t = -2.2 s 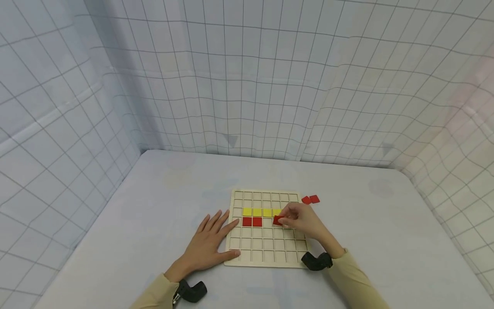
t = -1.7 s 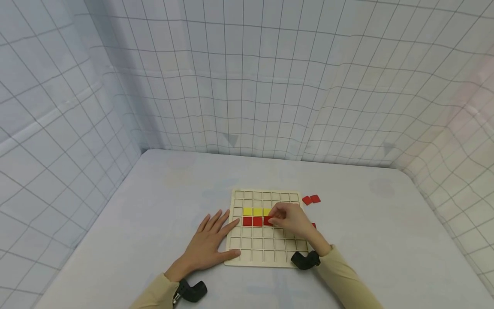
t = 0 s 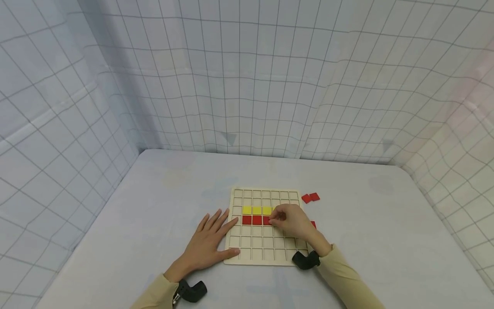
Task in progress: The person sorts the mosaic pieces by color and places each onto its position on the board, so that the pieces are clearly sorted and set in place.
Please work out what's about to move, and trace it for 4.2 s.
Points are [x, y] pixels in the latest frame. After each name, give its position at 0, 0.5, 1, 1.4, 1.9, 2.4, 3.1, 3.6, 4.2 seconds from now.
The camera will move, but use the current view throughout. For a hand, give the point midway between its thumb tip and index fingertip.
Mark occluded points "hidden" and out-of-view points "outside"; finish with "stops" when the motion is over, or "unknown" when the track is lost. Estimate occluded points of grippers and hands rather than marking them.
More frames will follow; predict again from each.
red square tile: [313, 225] [313, 225] [313, 225] [313, 225] [311, 225] [312, 225] [314, 225] [315, 223] [308, 216]
right hand: [262, 222] [271, 223] [298, 224] [305, 226] [302, 225] [303, 225] [306, 226] [306, 223] [300, 217]

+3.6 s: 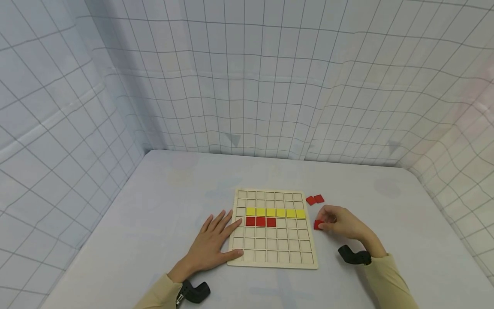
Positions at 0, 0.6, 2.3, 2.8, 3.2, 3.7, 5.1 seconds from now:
red square tile: [319, 225] [313, 218] [286, 221] [283, 221] stops
right hand: [310, 225] [304, 219] [279, 220] [276, 219] [275, 221] [275, 221] [277, 225]

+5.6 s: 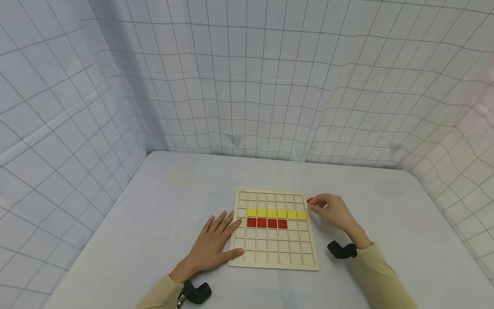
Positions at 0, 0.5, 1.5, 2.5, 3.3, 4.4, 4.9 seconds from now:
red square tile: [320, 200] [320, 200] [322, 202] [326, 205] [327, 208] [305, 217] [296, 220]
right hand: [301, 208] [307, 201] [313, 204] [319, 207] [321, 209] [300, 218] [291, 221]

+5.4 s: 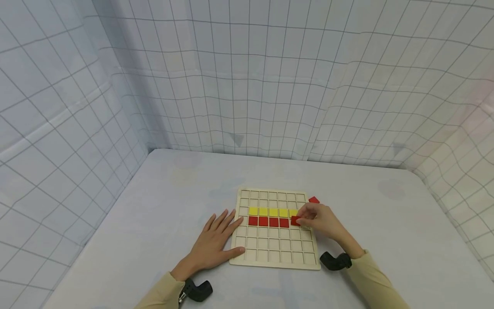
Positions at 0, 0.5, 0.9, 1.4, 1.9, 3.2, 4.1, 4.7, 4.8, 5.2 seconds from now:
red square tile: [314, 200] [314, 200] [314, 200] [314, 200] hidden [321, 204] [320, 214] [309, 220] [307, 221] [306, 222]
right hand: [290, 220] [289, 221] [289, 222] [290, 221] [301, 202] [312, 206] [314, 214] [303, 220] stops

